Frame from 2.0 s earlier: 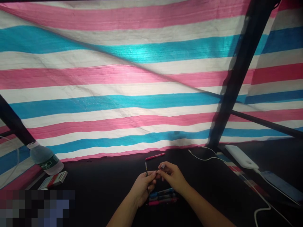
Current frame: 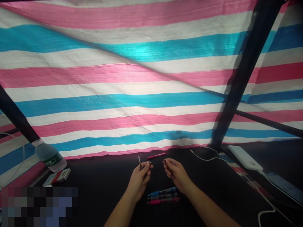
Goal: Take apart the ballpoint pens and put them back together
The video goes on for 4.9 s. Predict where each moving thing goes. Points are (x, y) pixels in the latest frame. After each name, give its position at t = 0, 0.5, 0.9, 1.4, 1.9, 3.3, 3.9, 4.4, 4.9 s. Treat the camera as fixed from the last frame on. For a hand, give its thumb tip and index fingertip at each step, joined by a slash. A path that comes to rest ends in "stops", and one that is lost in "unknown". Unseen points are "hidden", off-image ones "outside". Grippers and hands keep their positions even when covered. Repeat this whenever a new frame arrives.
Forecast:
black and clear ballpoint pen: (165, 163) (167, 162) (168, 166) (169, 166) (168, 169) (161, 168) (156, 170) stops
thin pen ink refill: (140, 164) (141, 164) (145, 163) (145, 163) (149, 165) (149, 166) (149, 165) hidden hidden
left hand: (150, 163)/(151, 164) (150, 163)/(150, 164) (155, 166)/(154, 167) (154, 166)/(154, 166) (155, 168)/(156, 167) (157, 169)/(157, 171) (156, 171)/(154, 171) (158, 172)/(161, 166) (155, 173)/(159, 169)
right hand: (166, 160)/(163, 163) (168, 159)/(166, 162) (162, 163)/(162, 168) (162, 164)/(163, 171) (161, 167)/(160, 171) (164, 162)/(164, 167) (157, 174)/(157, 172) (158, 172)/(156, 170) (165, 165)/(161, 163)

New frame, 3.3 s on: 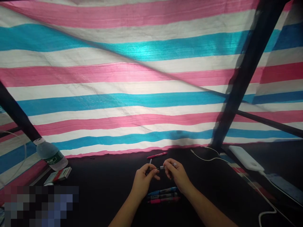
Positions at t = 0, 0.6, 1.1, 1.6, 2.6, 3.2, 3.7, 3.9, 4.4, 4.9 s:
black and clear ballpoint pen: (161, 168) (157, 170) (156, 170) (156, 170) (150, 168) (143, 160) (147, 165) (147, 168) (143, 165) (141, 163)
thin pen ink refill: (149, 165) (149, 165) hidden hidden hidden (157, 167) (157, 170) (157, 170) (158, 168) (161, 170)
left hand: (157, 169)/(157, 170) (156, 170)/(154, 170) (158, 172)/(161, 166) (155, 173)/(160, 168) (155, 169)/(156, 167) (143, 160)/(141, 161) (151, 166)/(151, 164) (153, 166)/(153, 170) (150, 162)/(149, 161) (146, 160)/(147, 161)
right hand: (165, 161)/(164, 167) (157, 173)/(158, 171) (158, 172)/(156, 170) (165, 165)/(161, 162) (157, 177)/(155, 178) (158, 173)/(157, 174) (160, 173)/(155, 172) (160, 173)/(156, 173) (160, 170)/(157, 170) (162, 168)/(158, 169)

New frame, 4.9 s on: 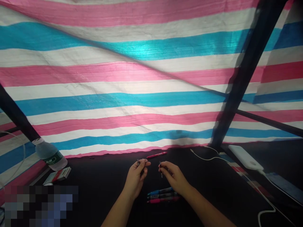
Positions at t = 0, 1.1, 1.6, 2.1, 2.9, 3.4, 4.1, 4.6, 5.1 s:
black and clear ballpoint pen: (141, 163) (144, 165) (146, 166) (149, 169) (153, 169) (155, 170) (156, 171) (159, 173) (163, 175)
left hand: (145, 160)/(147, 161) (151, 163)/(152, 164) (151, 163)/(151, 164) (154, 168)/(153, 167) (156, 170)/(155, 170) (156, 172)/(157, 171) (155, 172)/(156, 171) (158, 176)/(160, 177) (162, 180)/(165, 181)
right hand: (161, 168)/(158, 169) (160, 172)/(157, 172) (161, 173)/(157, 172) (159, 174)/(156, 173) (158, 173)/(155, 174) (158, 172)/(156, 172) (158, 172)/(156, 174) (161, 172)/(159, 176) (164, 167)/(160, 162)

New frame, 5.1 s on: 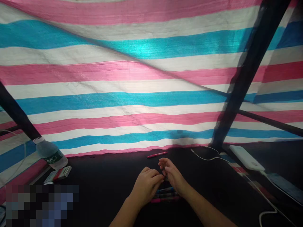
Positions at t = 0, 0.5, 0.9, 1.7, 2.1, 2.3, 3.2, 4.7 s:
black and clear ballpoint pen: (163, 175) (158, 165) (158, 166) (158, 171) (159, 172) (158, 170) (159, 170) (158, 163)
left hand: (163, 179)/(166, 180) (154, 168)/(156, 168) (154, 167)/(156, 168) (156, 173)/(157, 171) (157, 174)/(156, 173) (157, 175)/(158, 174) (155, 172)/(158, 170) (150, 163)/(150, 161)
right hand: (165, 167)/(160, 161) (163, 165)/(158, 164) (160, 167)/(159, 166) (159, 174)/(159, 174) (160, 173)/(159, 173) (160, 171)/(160, 172) (159, 171)/(160, 170) (165, 160)/(165, 165)

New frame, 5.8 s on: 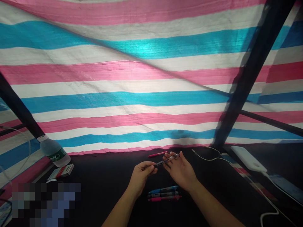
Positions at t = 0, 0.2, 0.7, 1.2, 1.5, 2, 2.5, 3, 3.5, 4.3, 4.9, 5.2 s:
black and clear ballpoint pen: (165, 161) (171, 164) (173, 164) (174, 163) (173, 163) (173, 163) (165, 162) (156, 163) (158, 166) (158, 160) (160, 178) (161, 185)
left hand: (155, 166)/(155, 164) (160, 171)/(159, 172) (155, 165)/(155, 169) (155, 166)/(154, 169) (156, 166)/(155, 169) (158, 169)/(160, 167) (156, 167)/(156, 165) (147, 163)/(148, 162) (147, 167)/(149, 168) (148, 165)/(150, 156) (151, 179)/(154, 179) (153, 185)/(156, 187)
right hand: (179, 151)/(172, 155) (184, 150)/(182, 160) (185, 153)/(187, 162) (187, 152)/(188, 161) (186, 153)/(189, 162) (187, 150)/(188, 161) (177, 151)/(174, 157) (164, 163)/(165, 164) (168, 166)/(166, 165) (168, 164)/(164, 157) (169, 180)/(166, 180) (172, 184)/(168, 186)

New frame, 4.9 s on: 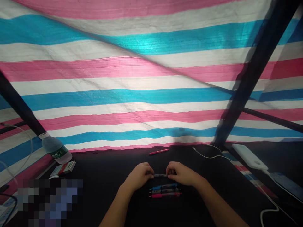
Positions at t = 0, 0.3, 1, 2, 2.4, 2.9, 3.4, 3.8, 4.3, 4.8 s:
black and clear ballpoint pen: (160, 175) (162, 182) stops
pink ballpoint pen: (159, 152) (159, 152) (159, 152) (161, 161) (158, 163) (158, 162) (158, 164) stops
left hand: (152, 176)/(155, 176) (154, 182)/(157, 184) (155, 175)/(157, 177) (154, 161)/(155, 161) (151, 164)/(153, 162) (150, 162)/(152, 166) (154, 167)/(154, 161) (155, 168)/(155, 165) (156, 168)/(157, 167) (156, 168)/(157, 170)
right hand: (170, 177)/(167, 178) (172, 181)/(168, 183) (168, 176)/(167, 178) (167, 158)/(165, 154) (166, 160)/(167, 167) (166, 159)/(164, 162) (165, 160)/(163, 164) (165, 160)/(163, 164) (164, 162)/(161, 165) (163, 165)/(160, 166)

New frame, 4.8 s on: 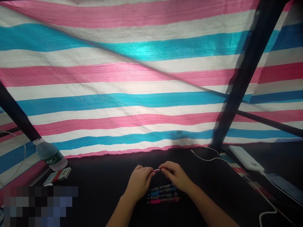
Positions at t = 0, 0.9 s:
left hand: (154, 173)/(156, 175) (150, 166)/(152, 166)
right hand: (161, 169)/(158, 170) (163, 164)/(161, 164)

